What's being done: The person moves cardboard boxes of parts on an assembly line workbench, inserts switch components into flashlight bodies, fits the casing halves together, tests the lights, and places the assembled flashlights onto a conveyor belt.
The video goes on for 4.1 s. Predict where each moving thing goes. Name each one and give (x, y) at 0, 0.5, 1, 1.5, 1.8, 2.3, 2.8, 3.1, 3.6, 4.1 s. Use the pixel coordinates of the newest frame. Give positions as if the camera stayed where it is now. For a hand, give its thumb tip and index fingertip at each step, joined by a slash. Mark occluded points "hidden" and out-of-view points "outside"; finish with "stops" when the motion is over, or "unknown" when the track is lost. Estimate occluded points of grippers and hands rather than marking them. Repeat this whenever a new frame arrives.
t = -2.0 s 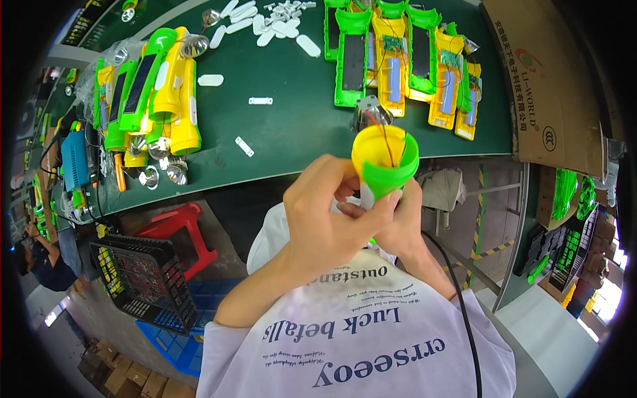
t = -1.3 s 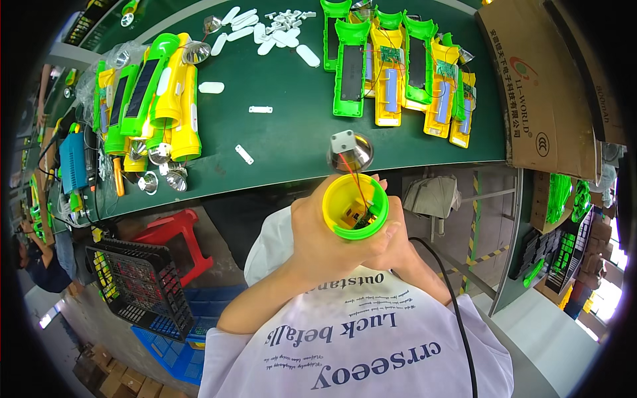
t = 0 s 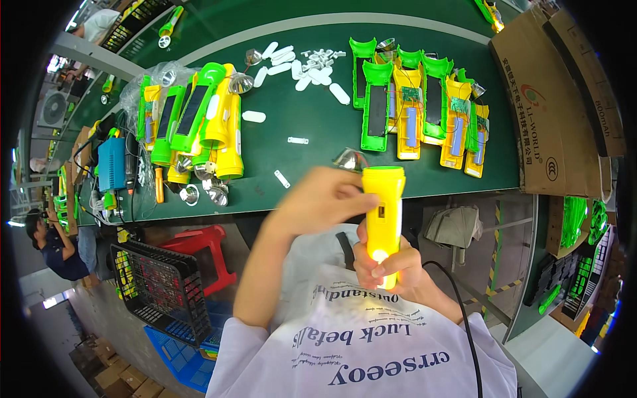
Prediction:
green and yellow solar flashlight: (383, 224) (401, 215) (404, 207) (393, 215) (395, 217) (396, 216) (397, 217) (385, 222) (378, 223) (375, 224)
small white switch button: hidden hidden (324, 92) (381, 212) (393, 209) (393, 208) (391, 208) (378, 217) (369, 220) (365, 218)
left hand: (366, 187)/(362, 186) (294, 79)/(294, 71) (325, 102)/(316, 101) (390, 217)/(382, 208) (388, 212)/(388, 202) (387, 208)/(389, 200) (390, 212)/(380, 189) (377, 207)/(395, 200) (368, 220)/(388, 212) (368, 217)/(385, 212)
right hand: (381, 273)/(364, 239) (393, 266)/(379, 228) (397, 255)/(383, 222) (387, 263)/(372, 229) (386, 264)/(370, 231) (383, 264)/(372, 233) (380, 266)/(370, 232) (379, 277)/(360, 245) (371, 275)/(354, 240) (367, 276)/(354, 214)

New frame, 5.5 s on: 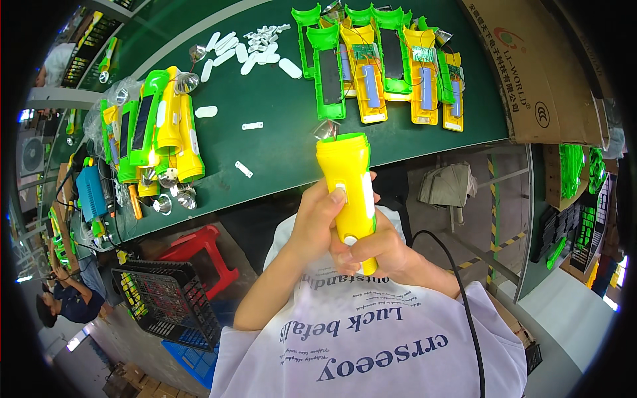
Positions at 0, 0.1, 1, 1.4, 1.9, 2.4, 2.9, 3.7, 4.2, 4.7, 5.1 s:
green and yellow solar flashlight: (351, 201) (352, 194) (303, 160) (288, 152) (278, 177) (250, 203) (378, 174) (387, 157) (405, 137) (409, 146) (396, 146)
flat white plastic strip: (253, 125) (253, 125) (253, 125) (253, 125) (253, 125) (253, 125) (253, 125) (253, 125) (253, 126) (281, 128) (329, 205)
left hand: (336, 184)/(364, 178) (333, 176)/(359, 171) (340, 224)/(334, 179) (336, 225)/(316, 171) (344, 253)/(319, 208) (317, 252)/(295, 217) (344, 218)/(381, 212) (353, 220)/(324, 186) (248, 132)/(246, 122) (278, 142)/(277, 132) (327, 204)/(323, 204)
right hand: (351, 255)/(334, 228) (344, 245)/(332, 211) (324, 196)/(337, 187) (311, 195)/(313, 152) (330, 221)/(348, 213) (325, 236)/(334, 223) (384, 228)/(352, 167) (363, 211)/(346, 155) (402, 169)/(367, 121) (422, 179)/(365, 125) (422, 163)/(365, 124)

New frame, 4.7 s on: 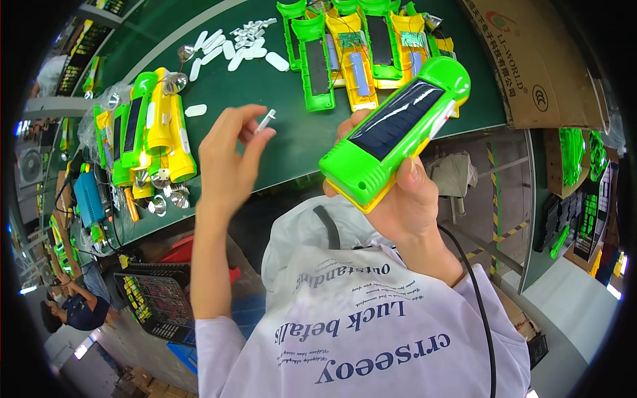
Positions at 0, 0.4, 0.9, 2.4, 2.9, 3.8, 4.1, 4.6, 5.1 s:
green and yellow solar flashlight: (396, 129) (382, 130) (383, 133) (393, 148) (390, 150) (362, 162) (349, 154) (327, 209) (316, 208)
flat white plastic strip: (265, 121) (312, 198) (337, 203) hidden hidden hidden hidden hidden hidden
left hand: (263, 136)/(261, 126) (312, 197)/(304, 197) (333, 202)/(331, 197) (351, 246)/(341, 216) (338, 239)/(333, 218) (327, 241)/(331, 247) (333, 234)/(306, 219) (292, 240)/(278, 133) (296, 230)/(298, 185)
right hand: (411, 164)/(349, 111) (411, 147)/(348, 109) (407, 160)/(346, 115) (415, 200)/(332, 135) (403, 210)/(321, 138) (332, 191)/(326, 163) (351, 147)/(325, 116) (312, 245)/(308, 223) (343, 230)/(324, 201)

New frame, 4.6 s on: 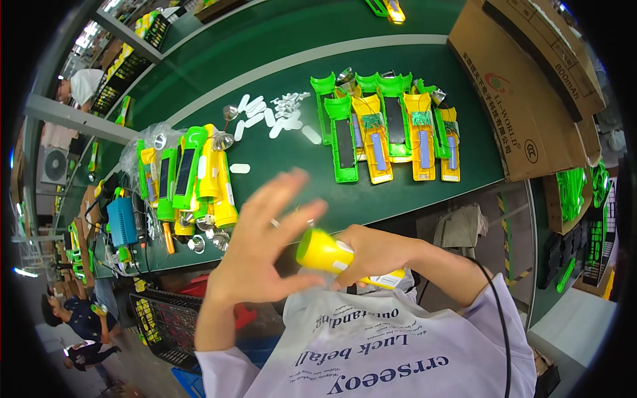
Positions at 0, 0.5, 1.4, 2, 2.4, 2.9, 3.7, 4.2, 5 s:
green and yellow solar flashlight: (348, 261) (340, 260) (204, 47) (217, 47) (199, 50) stops
green casing half with solar panel: (376, 6) (376, 6) (376, 6) (376, 6) (376, 6) outside (341, 37) (292, 154) (269, 208)
yellow casing half with battery and reflector: (394, 11) (394, 11) (394, 11) (394, 11) (394, 11) (379, 7) (332, 62) (311, 192) (300, 207)
left hand: (322, 281)/(318, 205) (323, 276)/(327, 241) (201, 45)/(206, 55) (215, 44)/(210, 58) (257, 10)/(239, 9) (379, 14)/outside (334, 73)/(308, 39) (329, 201)/(279, 155) (280, 220)/(269, 202)
right hand: (336, 287)/(334, 270) (360, 276)/(346, 254) (409, 205)/(409, 200) (405, 206)/(406, 202) (400, 212)/(403, 200) (397, 214)/(397, 205) (393, 187)/(382, 167) (335, 186)/(311, 176) (321, 189)/(305, 184)

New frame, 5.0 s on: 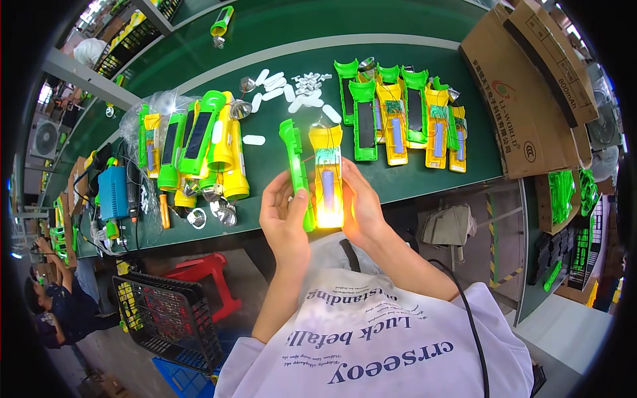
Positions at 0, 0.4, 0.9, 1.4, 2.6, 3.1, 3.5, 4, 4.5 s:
green casing half with solar panel: (298, 174) (319, 174) (330, 170) (330, 169) (333, 168) (373, 188) (406, 202) (418, 202) (409, 206)
yellow casing half with battery and reflector: (327, 177) (344, 176) (356, 171) (358, 170) (352, 170) (359, 184) (393, 198) (404, 198) (395, 199)
white oval plastic cover: (254, 140) (254, 140) (254, 140) (254, 140) (254, 140) (254, 140) (254, 140) (269, 149) (307, 164)
left hand: (302, 191)/(289, 172) (326, 201)/(309, 174) (336, 199)/(319, 178) (334, 199)/(318, 179) (337, 200)/(322, 180) (353, 226)/(334, 197) (268, 173)/(269, 159) (271, 155)/(262, 148) (302, 170)/(308, 159)
right hand: (345, 164)/(327, 159) (351, 162)/(331, 159) (353, 164)/(335, 153) (351, 167)/(333, 153) (347, 172)/(326, 162) (352, 207)/(350, 176) (385, 227)/(384, 194) (397, 225)/(396, 192) (391, 229)/(386, 196)

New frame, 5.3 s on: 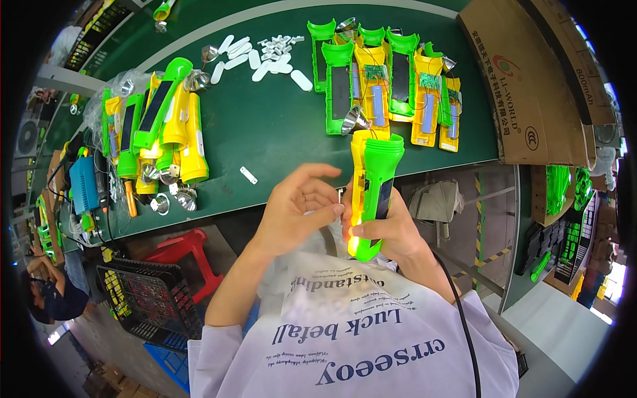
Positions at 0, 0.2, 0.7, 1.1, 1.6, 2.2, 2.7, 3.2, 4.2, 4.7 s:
green casing half with solar panel: (376, 199) (371, 199) (368, 202) (375, 197) (381, 195) (382, 204) (359, 206) (359, 221) (345, 206) (332, 187)
yellow casing half with battery and reflector: (357, 191) (353, 191) (350, 191) (359, 186) (364, 179) (362, 196) (338, 188) (339, 199) (327, 213) (314, 195)
white oval plastic cover: (339, 199) (330, 196) (343, 194) (351, 189) (353, 189) (361, 197) (339, 213) (337, 211) (333, 204) (316, 183)
left hand: (337, 208)/(338, 183) (330, 206)/(328, 177) (342, 206)/(340, 176) (348, 207)/(348, 181) (351, 208)/(354, 192) (362, 210)/(355, 197) (353, 213)/(343, 195) (359, 229)/(341, 199) (281, 159)/(335, 153) (254, 147)/(309, 135)
right hand: (353, 231)/(347, 193) (346, 235)/(345, 194) (346, 233)/(344, 192) (345, 227)/(348, 188) (350, 230)/(349, 193) (354, 234)/(352, 199) (334, 236)/(336, 197) (331, 243)/(334, 210) (360, 206)/(323, 236) (354, 250)/(304, 219)

